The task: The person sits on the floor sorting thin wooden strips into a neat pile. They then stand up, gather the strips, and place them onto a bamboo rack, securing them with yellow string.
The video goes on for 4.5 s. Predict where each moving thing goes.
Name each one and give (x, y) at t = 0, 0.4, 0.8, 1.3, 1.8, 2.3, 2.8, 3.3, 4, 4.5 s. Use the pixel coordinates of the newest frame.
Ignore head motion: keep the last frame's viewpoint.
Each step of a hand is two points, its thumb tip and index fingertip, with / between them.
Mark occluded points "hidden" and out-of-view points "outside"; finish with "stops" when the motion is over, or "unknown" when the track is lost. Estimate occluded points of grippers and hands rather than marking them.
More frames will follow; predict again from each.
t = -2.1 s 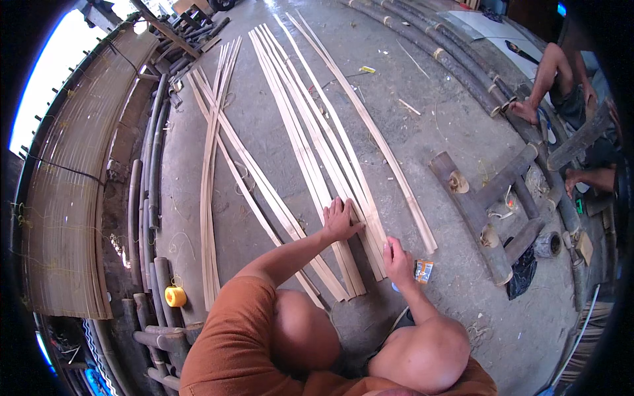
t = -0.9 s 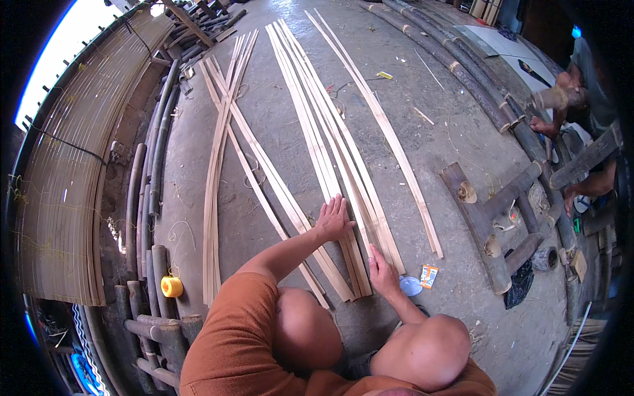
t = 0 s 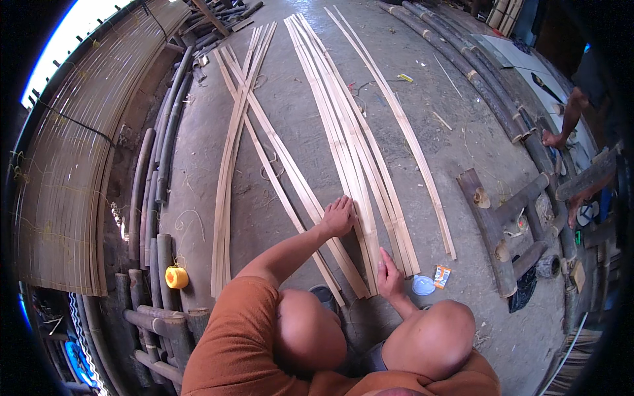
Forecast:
thin wooden strip: (399, 116) (399, 116) (399, 116) (399, 116) (402, 122) (389, 116) (356, 124) (351, 134) (334, 131) (354, 124)
left hand: (355, 218)/(351, 198) (355, 226)/(358, 204) (361, 226)/(363, 204) (368, 227)/(363, 205) (363, 228)/(360, 204) (365, 231)/(364, 207) (365, 228)/(363, 205) (361, 229)/(361, 205) (337, 200)/(335, 201) (351, 205)/(346, 189)
right hand: (382, 264)/(382, 249) (385, 260)/(387, 247) (382, 261)/(383, 248) (378, 262)/(378, 248) (437, 224)/(443, 219) (423, 237)/(427, 239) (390, 245)/(393, 247) (387, 253)/(391, 243) (365, 257)/(366, 248) (390, 247)/(392, 236)

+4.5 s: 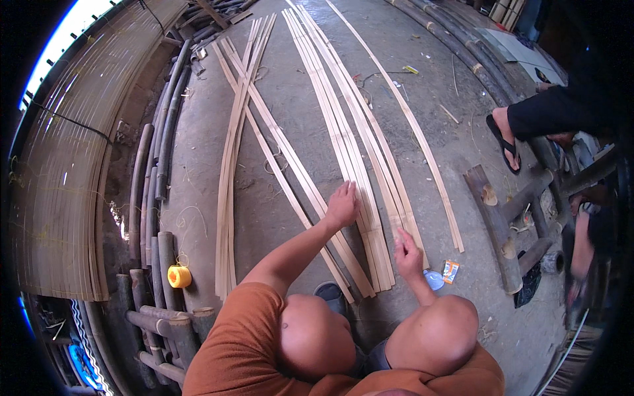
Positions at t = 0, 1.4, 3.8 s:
thin wooden strip: (361, 116) (401, 126) (401, 126)
left hand: (358, 199)/(352, 183) (390, 221)/(387, 199) (394, 224)/(381, 191)
right hand: (398, 242)/(400, 230) (412, 244)/(416, 241) (409, 244)/(409, 231)

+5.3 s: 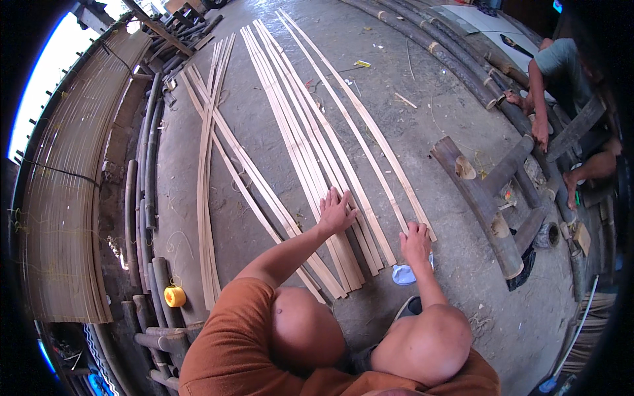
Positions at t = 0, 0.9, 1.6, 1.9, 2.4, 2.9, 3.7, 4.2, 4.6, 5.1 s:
thin wooden strip: (355, 125) (332, 133) (318, 134) (318, 134) (318, 136) hidden hidden hidden hidden hidden
thin wooden strip: (366, 117) (366, 117) (366, 117) (366, 117) (366, 117) (366, 117) (360, 112) (330, 124) (313, 134) (310, 133)
left hand: (356, 212)/(347, 191) (355, 215)/(345, 191) (347, 213)/(338, 189) (344, 218)/(334, 195) (340, 219)/(331, 197) (351, 210)/(335, 188) (362, 215)/(353, 192) (360, 213)/(358, 190) (340, 214)/(332, 191) (337, 216)/(326, 195)
right hand: (401, 234)/(410, 223) (386, 241)/(388, 231) (369, 247)/(369, 236) (365, 247)/(366, 235) (362, 254)/(364, 240) (360, 260)/(362, 241) (414, 221)/(421, 217) (378, 240)/(380, 242) (363, 254)/(362, 240) (359, 255)/(358, 239)

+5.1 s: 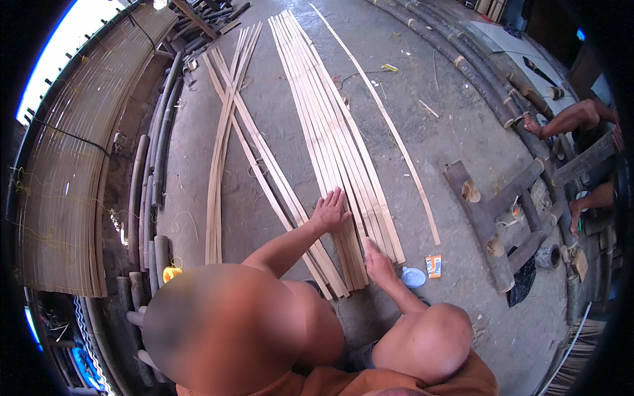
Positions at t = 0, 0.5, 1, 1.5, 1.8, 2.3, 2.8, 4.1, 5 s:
thin wooden strip: (334, 129) (332, 129) (338, 143) (336, 142) (338, 140) (324, 137) (330, 134) hidden hidden
thin wooden strip: (384, 113) (384, 113) (384, 113) (384, 113) (384, 113) (384, 113) (384, 113) (384, 113) (336, 128)
left hand: (350, 213)/(342, 191) (347, 218)/(342, 197) (338, 219)/(343, 204) (338, 218)/(342, 203) (347, 222)/(346, 202) (349, 224)/(348, 203) (351, 225)/(350, 206) (359, 187)/(348, 168) (349, 212)/(340, 191)
right hand: (368, 254)/(369, 239) (365, 255)/(367, 239) (368, 252)/(367, 239) (370, 253)/(370, 239) (373, 254)/(373, 238) (369, 252)/(369, 239) (374, 252)/(373, 239) (398, 232)/(407, 215) (380, 252)/(382, 242)

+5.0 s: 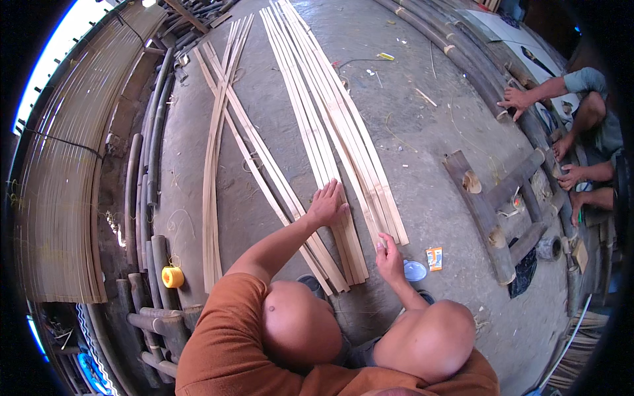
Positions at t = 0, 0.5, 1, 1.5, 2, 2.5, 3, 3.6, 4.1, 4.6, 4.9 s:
thin wooden strip: (332, 119) (331, 117) (338, 115) (355, 108) (363, 109) (359, 108) (359, 109) (350, 112) (354, 111) (364, 110) (359, 108)
left hand: (347, 205)/(338, 183) (352, 202)/(342, 181) (357, 198)/(343, 184) (360, 194)/(343, 178) (382, 195)/(373, 170) (379, 210)/(372, 182) (378, 211)/(365, 182) (374, 211)/(366, 183) (369, 205)/(367, 181) (377, 202)/(369, 178) (377, 204)/(368, 179)
right hand: (380, 244)/(382, 234) (377, 243)/(379, 230) (377, 238)/(378, 225) (399, 223)/(400, 211) (407, 216)/(408, 203) (394, 221)/(395, 208) (391, 227)/(392, 215) (388, 230)/(388, 218) (384, 231)/(386, 220) (395, 226)/(402, 219) (398, 231)/(401, 219)

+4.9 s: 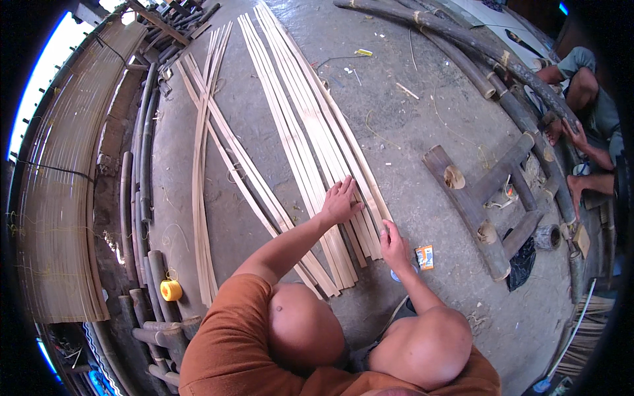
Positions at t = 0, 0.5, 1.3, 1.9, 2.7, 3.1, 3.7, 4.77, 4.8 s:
thin wooden strip: (331, 111) (336, 111) (338, 112) (302, 130) (299, 131) (297, 130) (307, 135) (298, 137) (299, 138)
left hand: (363, 205)/(352, 180) (363, 205)/(356, 179) (360, 208)/(360, 183) (331, 210)/(323, 185) (328, 211)/(318, 188) (324, 200)/(319, 191) (333, 206)/(322, 188) (321, 196)/(315, 187) (321, 196)/(315, 187)
right hand: (385, 231)/(387, 219) (378, 225)/(376, 217) (384, 239)/(389, 228) (351, 249)/(352, 236) (347, 242)/(349, 228) (349, 240)/(345, 227) (356, 250)/(355, 236) (343, 251)/(342, 239) (344, 250)/(342, 239)

